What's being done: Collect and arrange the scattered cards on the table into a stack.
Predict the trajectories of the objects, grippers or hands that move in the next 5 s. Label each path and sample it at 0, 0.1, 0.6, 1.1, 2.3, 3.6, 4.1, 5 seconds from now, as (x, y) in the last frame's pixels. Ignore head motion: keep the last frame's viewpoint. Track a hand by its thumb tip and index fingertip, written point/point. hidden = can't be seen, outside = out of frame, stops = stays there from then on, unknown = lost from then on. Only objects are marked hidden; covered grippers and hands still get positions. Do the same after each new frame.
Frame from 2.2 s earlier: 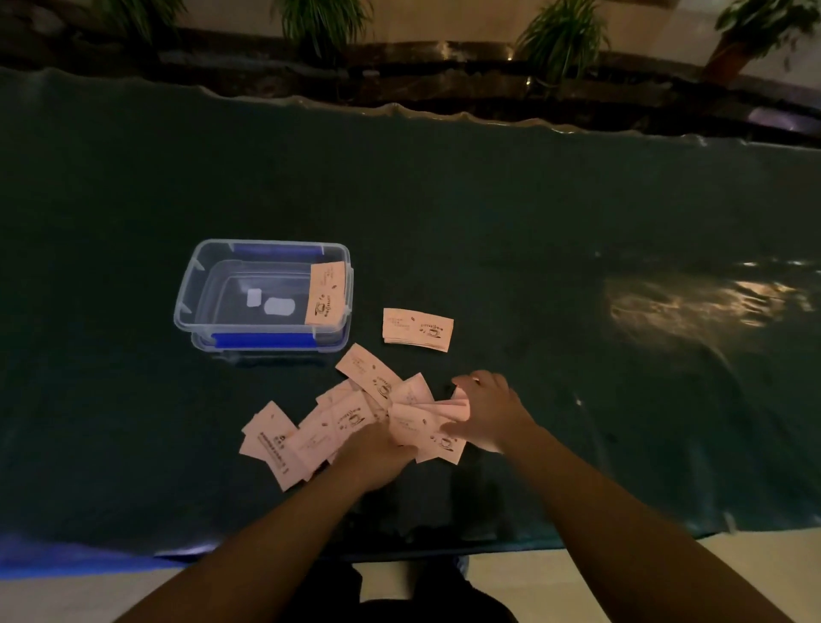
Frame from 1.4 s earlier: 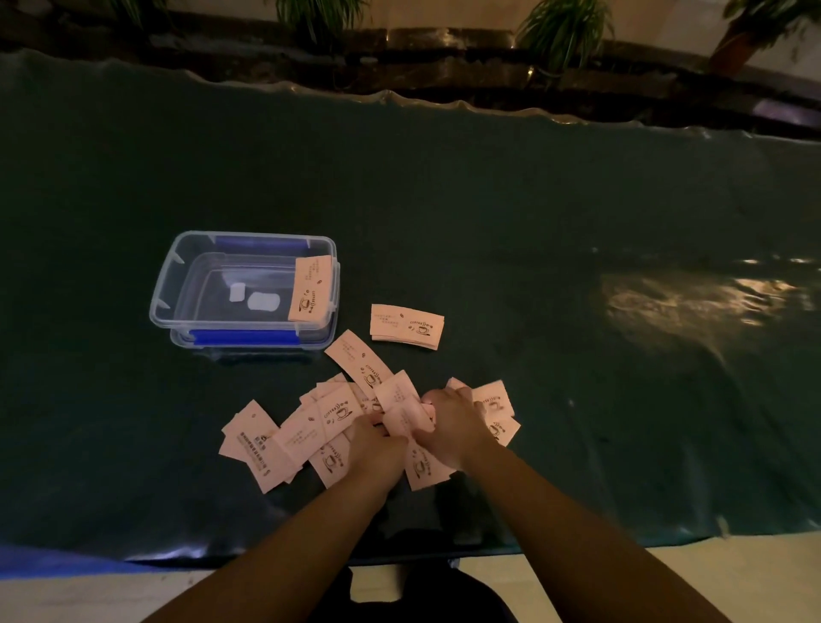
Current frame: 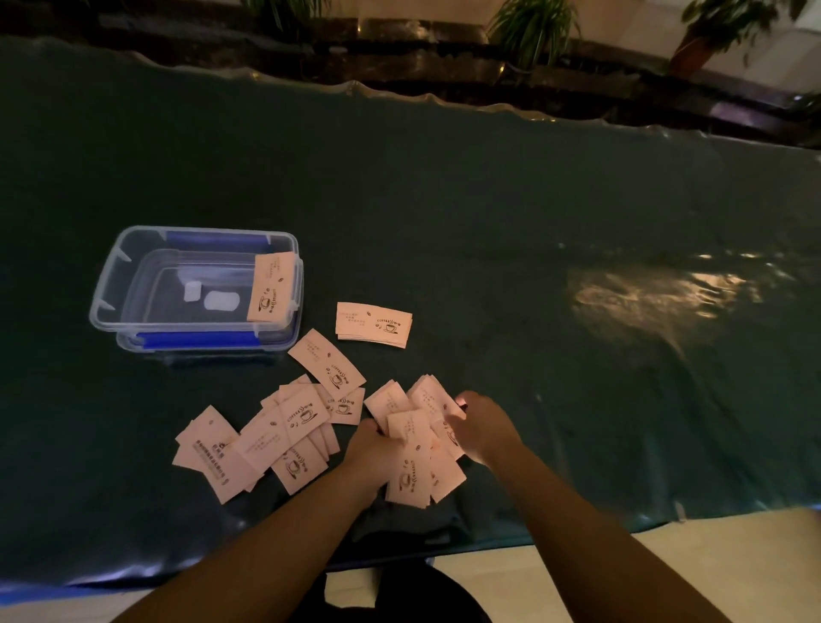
bunch of pink cards: (416, 443) (415, 443) (414, 433) (411, 426) (338, 381) (321, 416) (326, 413) (320, 417)
left hand: (399, 441)/(397, 433) (397, 438)/(396, 428) (397, 422)/(395, 415) (398, 420)/(399, 411) (291, 441)/(286, 394) (299, 452)/(265, 443) (298, 431)/(273, 426) (298, 426)/(295, 420)
right hand: (450, 415)/(454, 402) (451, 415)/(453, 406) (442, 409)/(439, 425) (405, 415)/(416, 418) (325, 366)/(343, 343) (317, 394)/(337, 382) (323, 391)/(346, 387) (304, 406)/(333, 403)

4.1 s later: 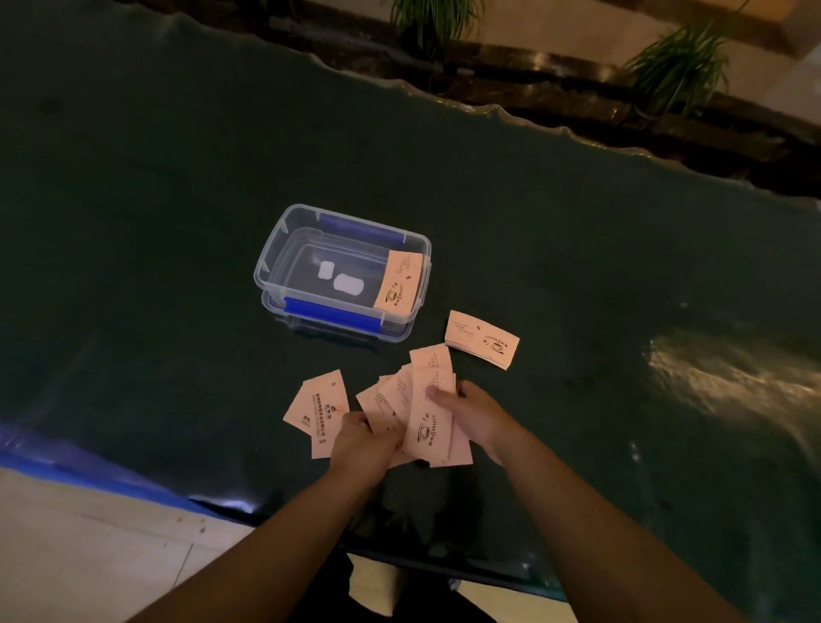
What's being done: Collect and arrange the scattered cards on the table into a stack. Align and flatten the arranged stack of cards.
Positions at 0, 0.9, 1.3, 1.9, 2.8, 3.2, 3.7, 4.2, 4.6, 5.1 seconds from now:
bunch of pink cards: (423, 411) (417, 413) (407, 419) (354, 406) (380, 420) (432, 439) (447, 409) (488, 366) (492, 325) (485, 332)
left hand: (399, 421)/(372, 409) (399, 416)/(391, 409) (375, 422)/(380, 420) (303, 417)/(303, 423) (366, 415)/(367, 396) (398, 417)/(395, 377) (423, 413)/(421, 392) (480, 356)/(475, 342) (483, 308)/(465, 308) (476, 318)/(461, 325)
right hand: (428, 389)/(442, 391) (407, 398)/(428, 403) (387, 405)/(406, 403) (344, 390)/(355, 389) (361, 409)/(391, 355) (418, 434)/(413, 385) (502, 345)/(470, 361) (500, 361)/(517, 343) (505, 314)/(521, 321) (498, 322)/(510, 331)

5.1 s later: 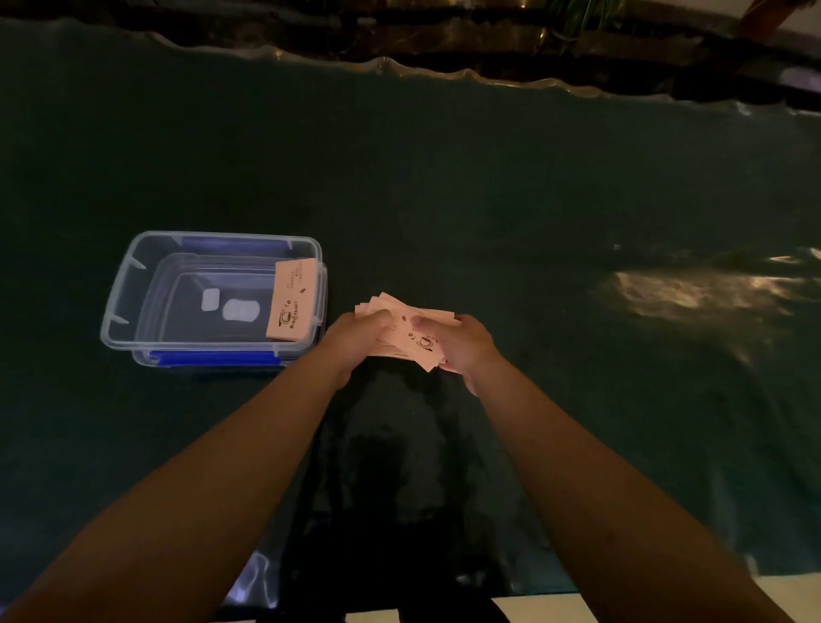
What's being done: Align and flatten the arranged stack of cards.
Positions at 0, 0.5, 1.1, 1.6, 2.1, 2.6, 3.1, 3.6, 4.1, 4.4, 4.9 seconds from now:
bunch of pink cards: (405, 331) (410, 340) (408, 368) (403, 375) (401, 374) (402, 379) (401, 383) (396, 390) (391, 386) (408, 395) (416, 383)
left hand: (390, 319)/(379, 328) (393, 326)/(389, 326) (423, 389)/(416, 334) (423, 421)/(384, 326) (420, 416)/(388, 340) (423, 421)/(396, 352) (417, 425)/(397, 369) (412, 432)/(398, 371) (406, 434)/(406, 377) (393, 437)/(389, 359) (404, 419)/(385, 332)
right hand: (414, 319)/(434, 323) (416, 331)/(422, 334) (411, 400)/(415, 355) (398, 428)/(406, 364) (396, 384)/(416, 350) (408, 361)/(407, 345) (400, 376)/(403, 354) (385, 388)/(399, 364) (393, 446)/(405, 358) (419, 448)/(421, 355) (426, 415)/(452, 345)

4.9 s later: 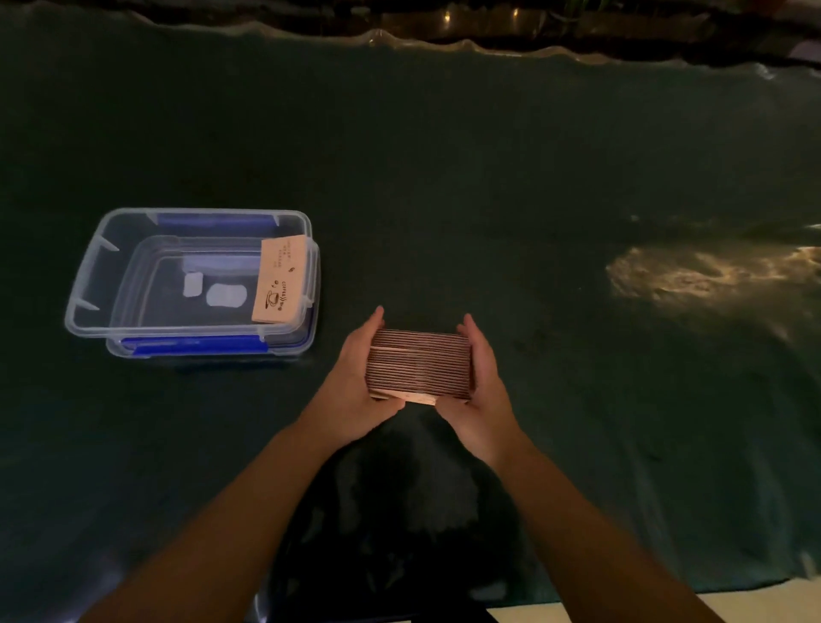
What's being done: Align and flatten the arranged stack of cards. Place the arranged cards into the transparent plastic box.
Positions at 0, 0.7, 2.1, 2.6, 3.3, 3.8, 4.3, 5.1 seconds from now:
bunch of pink cards: (419, 366) (416, 366) (424, 363) (362, 285) (128, 213) (184, 251) (217, 272) (216, 273)
left hand: (408, 407)/(383, 312) (404, 406)/(389, 323) (393, 402)/(388, 329) (353, 319)/(350, 260) (108, 209)/(144, 202) (180, 231)/(200, 231) (219, 250)/(232, 257) (211, 253)/(211, 266)
right hand: (432, 401)/(459, 323) (427, 407)/(449, 322) (439, 417)/(446, 342) (369, 367)/(392, 309) (132, 199)/(146, 203) (194, 233)/(182, 239) (227, 258)/(214, 269) (229, 253)/(229, 262)

